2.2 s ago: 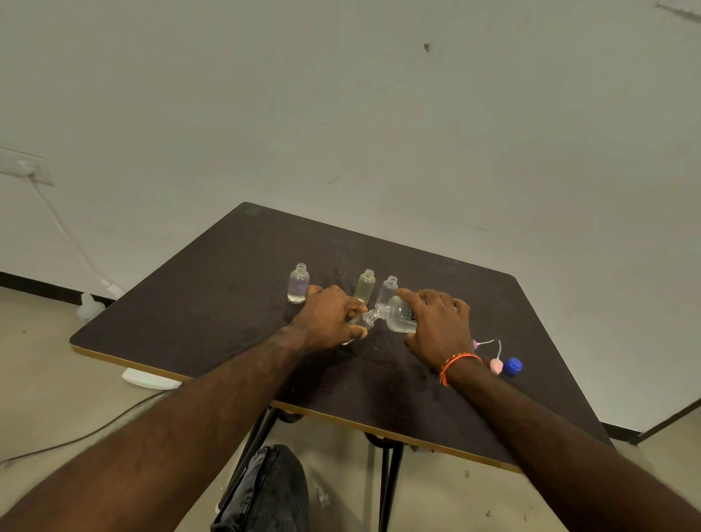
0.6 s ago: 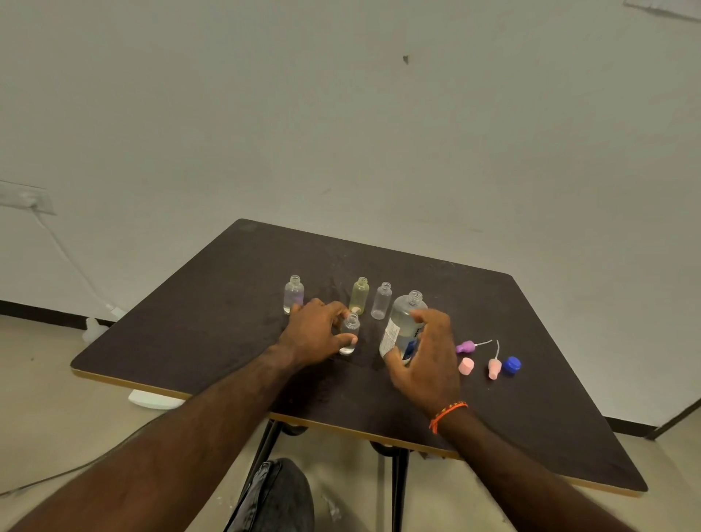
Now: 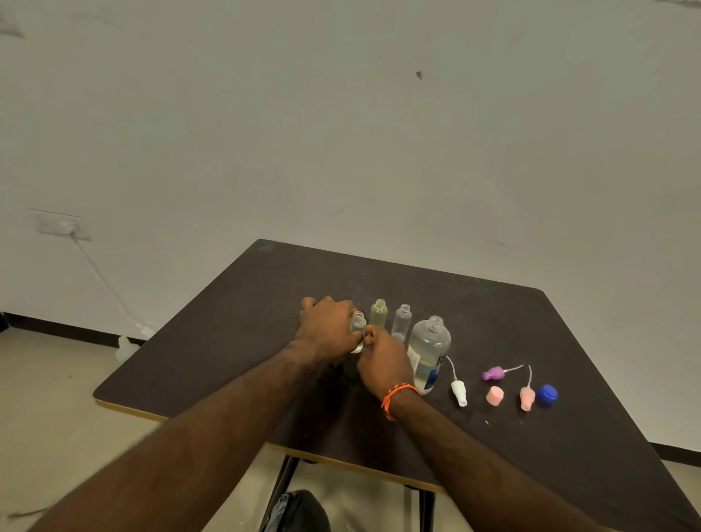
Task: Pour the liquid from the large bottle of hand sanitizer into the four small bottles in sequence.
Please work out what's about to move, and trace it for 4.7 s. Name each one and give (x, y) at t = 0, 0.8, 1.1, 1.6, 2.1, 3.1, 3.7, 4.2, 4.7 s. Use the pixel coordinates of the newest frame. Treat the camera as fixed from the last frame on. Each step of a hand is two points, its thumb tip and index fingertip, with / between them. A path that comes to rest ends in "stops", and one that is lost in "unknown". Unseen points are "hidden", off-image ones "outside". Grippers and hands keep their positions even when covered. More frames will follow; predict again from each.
small clear bottle: (357, 330) (346, 316) stops
small yellow-tinted bottle: (377, 316) (377, 316) (377, 316) (384, 321) (373, 354) stops
left hand: (362, 328)/(354, 320) (353, 320)/(344, 293) (378, 315)/(366, 289) (389, 319)/(379, 312) (377, 359)/(372, 340) (375, 361)/(374, 332) stops
right hand: (370, 349)/(360, 345) (358, 338)/(353, 322) (386, 361)/(383, 351) (438, 369)/(453, 338) (399, 355)/(434, 324) (410, 371)/(409, 322) (422, 364)/(407, 320) (421, 364)/(408, 318) (422, 365)/(412, 317)

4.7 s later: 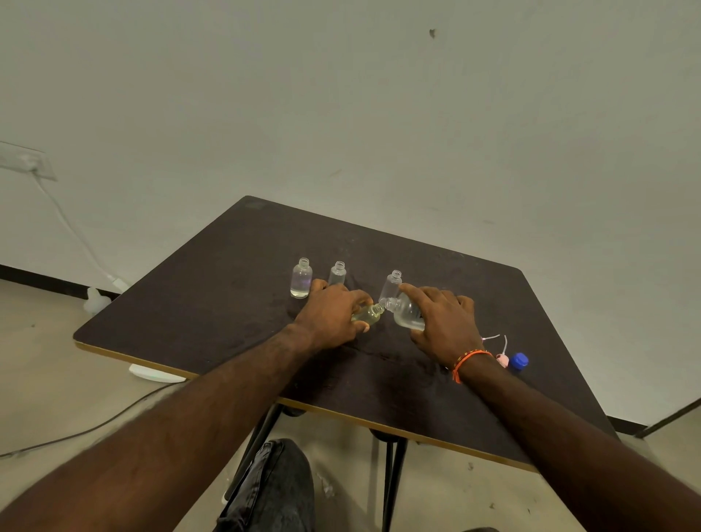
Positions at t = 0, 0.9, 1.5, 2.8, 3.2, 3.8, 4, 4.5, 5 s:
small yellow-tinted bottle: (366, 315) (365, 315) (365, 314) (364, 314) (365, 315) (353, 314) (348, 315) (346, 314) (284, 291)
left hand: (369, 321)/(370, 294) (370, 320)/(369, 293) (369, 321)/(368, 294) (368, 321)/(368, 294) (369, 321)/(368, 293) (358, 316)/(351, 293) (355, 318)/(345, 295) (354, 315)/(342, 294) (291, 293)/(277, 278)
right hand: (411, 328)/(406, 282) (412, 326)/(401, 281) (412, 327)/(401, 283) (411, 324)/(400, 280) (411, 324)/(400, 280) (392, 318)/(412, 281) (387, 316)/(416, 281) (386, 329)/(424, 291) (387, 324)/(425, 294)

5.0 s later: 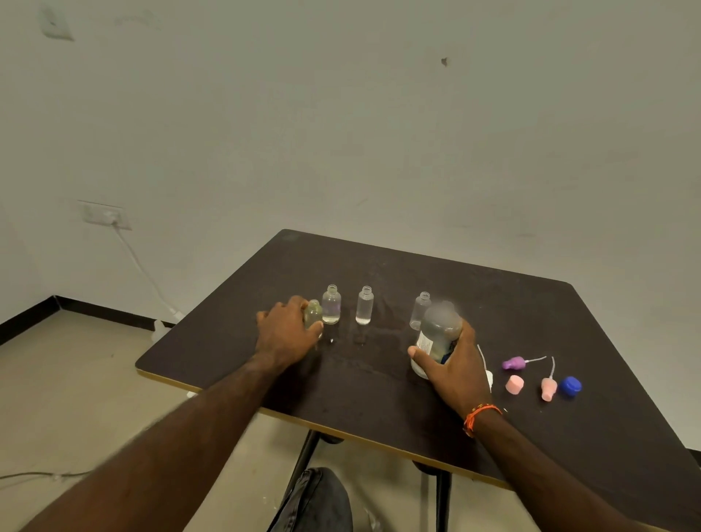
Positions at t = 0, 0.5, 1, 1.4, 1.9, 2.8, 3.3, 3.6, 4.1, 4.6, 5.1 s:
large clear sanitizer bottle: (435, 340) (434, 338) (453, 346) (455, 345) (450, 347) (435, 343) (434, 339) (433, 337) stops
small yellow-tinted bottle: (313, 318) (306, 304) stops
small clear bottle: (419, 310) (419, 310) (419, 310) (422, 308) (412, 339) (386, 339) stops
left hand: (320, 319)/(306, 306) (312, 312)/(294, 285) (409, 322)/(410, 289) (438, 307)/(422, 288) (429, 338)/(410, 323) (397, 350)/(388, 323) stops
right hand: (413, 347)/(452, 315) (414, 335)/(445, 304) (435, 350)/(465, 313) (438, 350)/(468, 312) (429, 348)/(463, 320) (422, 355)/(424, 309) (422, 351)/(420, 305) (421, 350)/(419, 305) (424, 350)/(418, 305) stops

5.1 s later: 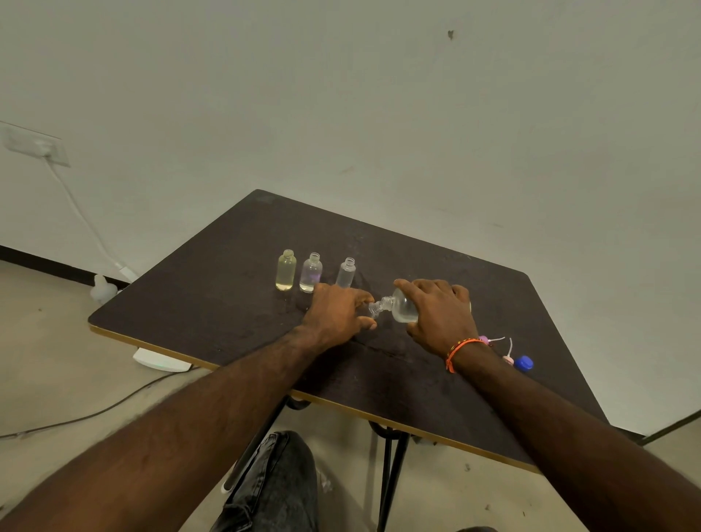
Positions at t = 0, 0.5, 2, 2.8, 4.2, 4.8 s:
small clear bottle: (365, 312) (364, 311) (361, 311) (359, 309) (370, 313) (383, 288)
left hand: (376, 323)/(368, 294) (376, 321)/(368, 293) (372, 320)/(365, 295) (372, 320)/(364, 292) (375, 324)/(368, 292) (385, 295)/(376, 275)
right hand: (408, 322)/(401, 278) (406, 322)/(399, 277) (402, 320)/(396, 275) (399, 320)/(394, 275) (400, 333)/(447, 291) (412, 340)/(449, 294)

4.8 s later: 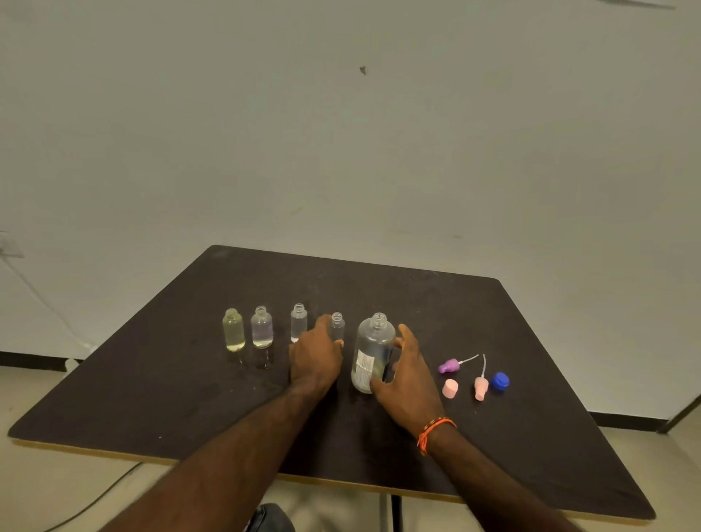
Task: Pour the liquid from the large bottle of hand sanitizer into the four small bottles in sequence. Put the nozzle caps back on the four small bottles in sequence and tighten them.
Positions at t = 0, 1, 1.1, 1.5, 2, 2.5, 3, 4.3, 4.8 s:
large clear sanitizer bottle: (372, 353) (372, 353) (372, 353) (373, 354) (373, 353) (372, 353) (372, 353) (443, 310) (443, 310)
left hand: (340, 336)/(329, 316) (334, 372)/(330, 321) (346, 378)/(332, 323) (381, 380)/(361, 336) (371, 384)/(364, 339) (336, 325)/(325, 295) (341, 344)/(338, 312) (438, 326)/(430, 284) (367, 315)/(359, 278)
right hand: (371, 382)/(402, 324) (384, 382)/(393, 340) (383, 383)/(392, 342) (384, 386)/(388, 344) (391, 385)/(397, 346) (411, 380)/(412, 357) (381, 375)/(401, 328) (446, 321)/(458, 295) (412, 330)/(412, 309)

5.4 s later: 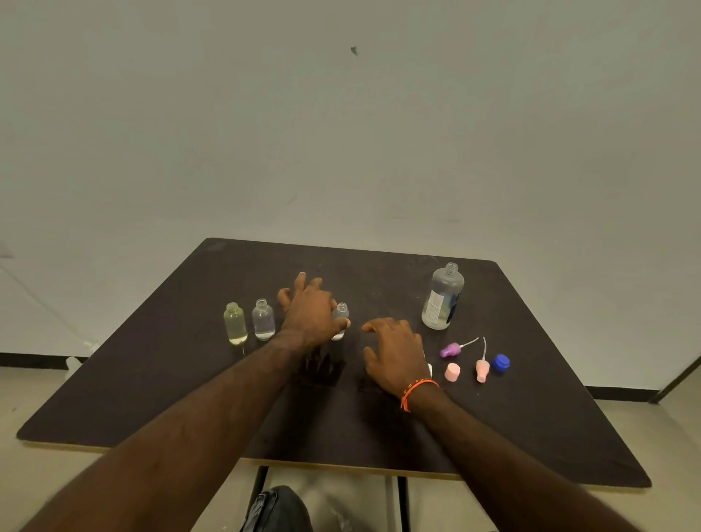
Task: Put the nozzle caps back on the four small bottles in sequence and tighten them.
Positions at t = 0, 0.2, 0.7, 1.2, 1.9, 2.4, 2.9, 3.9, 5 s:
small clear bottle: (340, 321) (345, 340) (350, 360) stops
white spray nozzle cap: (429, 370) (426, 370) (418, 372) (389, 316) (354, 334) (351, 335) stops
left hand: (350, 321)/(335, 315) (356, 337)/(340, 335) (358, 352)/(346, 342) (355, 354)/(344, 337) (355, 356)/(343, 339) (354, 359)/(342, 341) (355, 360)/(343, 340) (356, 366)/(343, 346) (356, 368)/(343, 348)
right hand: (368, 347)/(365, 328) (401, 341)/(397, 327) (413, 370)/(424, 361) (384, 318)/(380, 312) (345, 338)/(353, 340) (348, 338)/(347, 315) (346, 337)/(352, 306) (342, 344)/(359, 307) (350, 345)/(353, 317)

